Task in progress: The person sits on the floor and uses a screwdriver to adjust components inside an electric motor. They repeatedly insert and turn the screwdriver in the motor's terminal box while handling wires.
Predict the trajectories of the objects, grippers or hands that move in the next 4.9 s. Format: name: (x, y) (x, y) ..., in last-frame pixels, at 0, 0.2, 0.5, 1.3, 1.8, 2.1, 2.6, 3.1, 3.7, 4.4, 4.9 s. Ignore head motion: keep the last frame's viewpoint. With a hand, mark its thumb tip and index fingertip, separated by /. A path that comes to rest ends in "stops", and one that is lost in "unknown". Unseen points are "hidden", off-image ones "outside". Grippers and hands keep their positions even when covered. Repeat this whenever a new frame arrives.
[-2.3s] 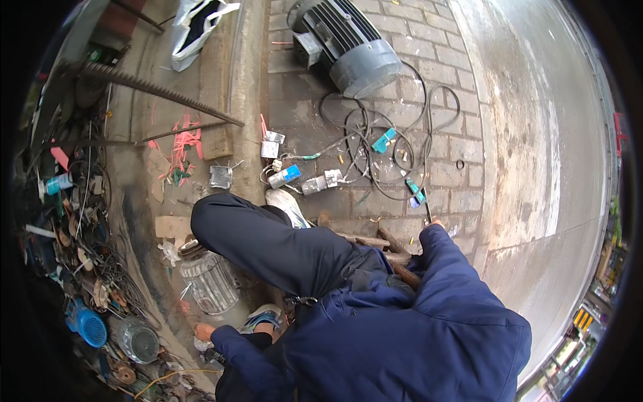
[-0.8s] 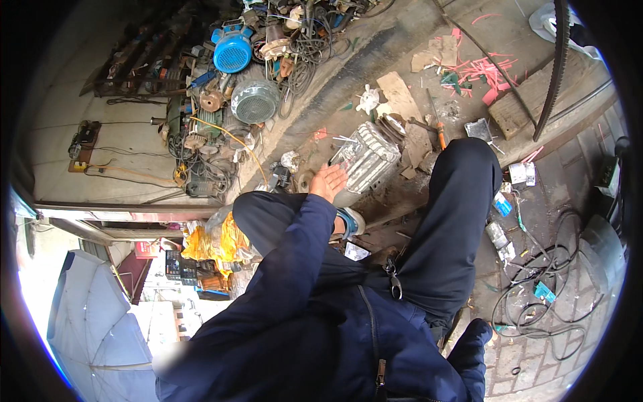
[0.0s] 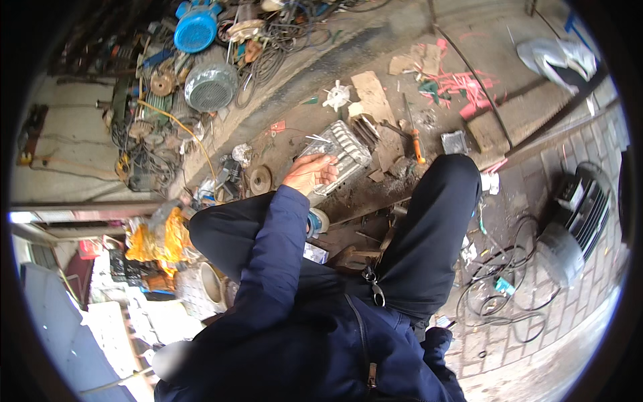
teal and black utility knife: (503, 307) (517, 302) (384, 142) (339, 101) (377, 103) (384, 172) (354, 166) (359, 169) (357, 167) (354, 163) (353, 168)
short thin wire: (318, 171) (316, 171) (322, 168) (341, 152) (340, 151) (347, 145) (348, 144) (348, 143) (347, 144) (349, 142) (351, 139)
left hand: (323, 158)/(333, 160) (325, 150)/(334, 159) (318, 144)/(326, 150) (343, 154)/(342, 140) (346, 152)/(345, 138) (354, 145)/(349, 140) (353, 144)/(350, 143) (351, 145)/(348, 143) (350, 146)/(350, 143) stops
right hand: (469, 309)/(460, 312) (519, 286)/(511, 290) (393, 155)/(392, 141) (344, 121)/(348, 117) (387, 104)/(394, 107) (388, 168)/(396, 180) (359, 144)/(355, 143) (359, 145)/(358, 140) (357, 148)/(356, 141) (361, 145)/(359, 137) (357, 152)/(358, 139)

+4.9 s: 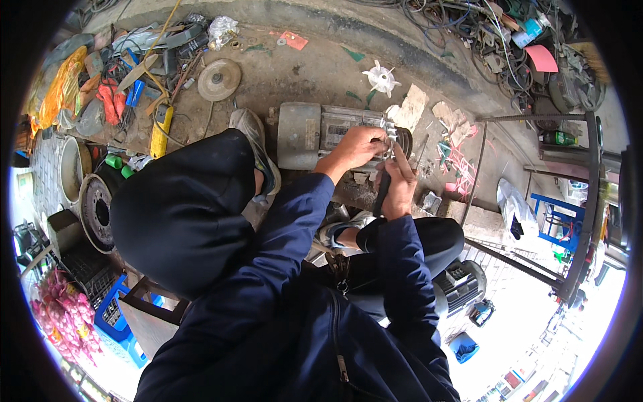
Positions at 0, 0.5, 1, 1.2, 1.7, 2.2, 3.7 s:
teal and black utility knife: (385, 181) (404, 167) (430, 172) (411, 166) (400, 169) (400, 172) (375, 190)
right hand: (388, 163)/(390, 148) (401, 169)/(389, 151) (426, 177)/(421, 162) (411, 165)/(406, 162) (388, 173)/(400, 168) (389, 167)/(400, 169) (398, 155)/(391, 166)

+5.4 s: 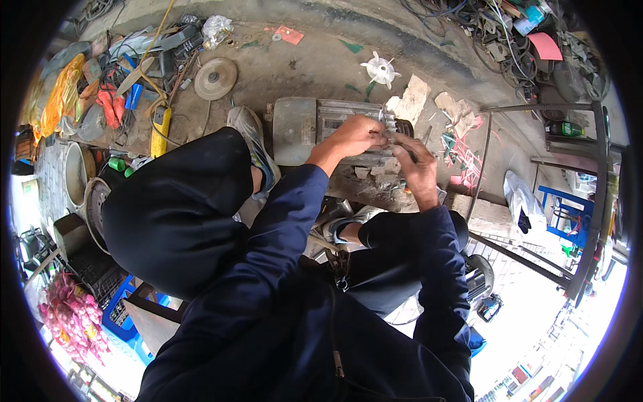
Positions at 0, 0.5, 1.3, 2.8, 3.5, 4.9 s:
teal and black utility knife: (407, 153) (400, 156) (394, 175) (394, 183) (386, 184) (418, 165)
right hand: (394, 146)/(397, 135) (392, 143)/(393, 134) (399, 145)/(397, 138) (404, 145)/(398, 142) (394, 148)/(384, 153) (411, 165)/(414, 160)

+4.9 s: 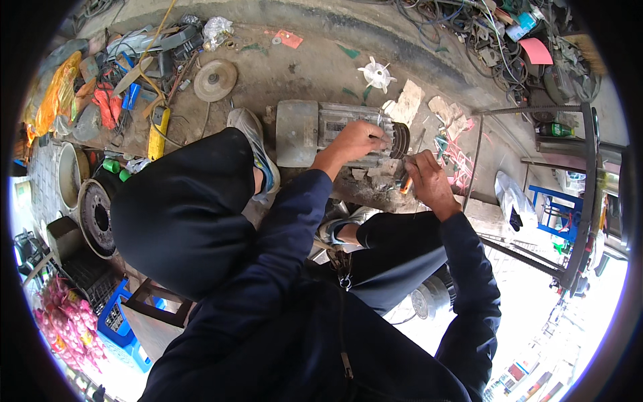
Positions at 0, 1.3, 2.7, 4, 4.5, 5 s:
teal and black utility knife: (415, 166) (404, 156) (404, 189) (368, 180) stops
short thin wire: (382, 139) (379, 135) (346, 142) (382, 140) (374, 139) (377, 143)
left hand: (383, 146)/(384, 142) (381, 143)/(382, 140) (348, 141)/(347, 140) (386, 125)/(387, 130) (373, 139)/(376, 135) (378, 143)/(378, 138)
right hand: (408, 166)/(411, 161) (395, 155)/(394, 141) (424, 163)/(405, 160) (381, 158)/(376, 149) (386, 151)/(380, 142) (389, 152)/(385, 146)

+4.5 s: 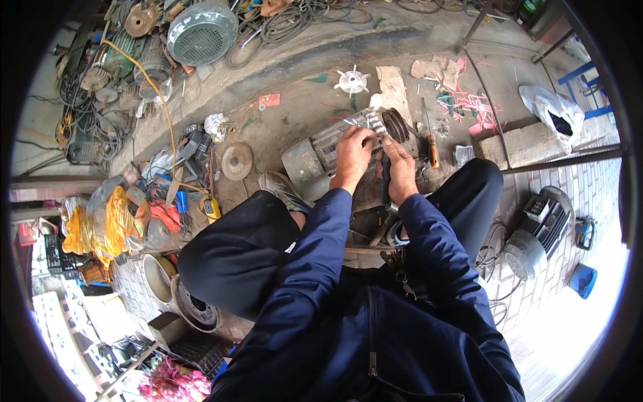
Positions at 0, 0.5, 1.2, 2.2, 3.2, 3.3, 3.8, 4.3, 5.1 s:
teal and black utility knife: (386, 172) (390, 172) (401, 145) (394, 164) (411, 135) (405, 136) (396, 144) (399, 145) (402, 177)
right hand: (386, 141)/(380, 137) (389, 141)/(386, 137) (397, 148)/(391, 136) (385, 133)/(385, 130) (409, 138)/(400, 130) (403, 138)/(398, 131) (388, 148)/(398, 140) (392, 149)/(401, 142) (389, 138)/(394, 156)

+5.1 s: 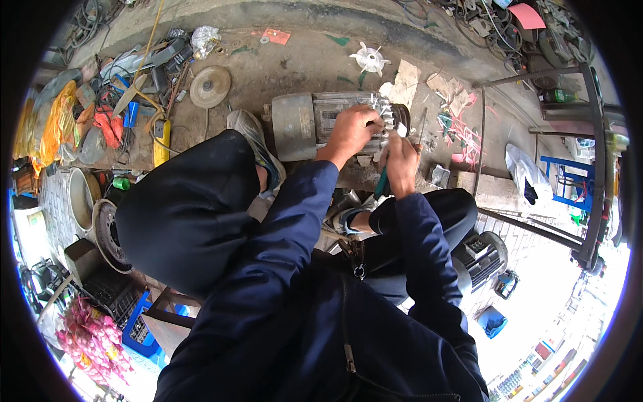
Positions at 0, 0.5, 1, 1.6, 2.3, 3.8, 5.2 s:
teal and black utility knife: (386, 173) (382, 175) (381, 172) (406, 148) (401, 137) (400, 159) (419, 142)
right hand: (392, 131)/(386, 150) (404, 136)/(395, 148) (400, 132)/(393, 145) (402, 150)/(399, 136) (393, 136)/(393, 124) (390, 157)/(395, 142) (402, 144)/(408, 144)

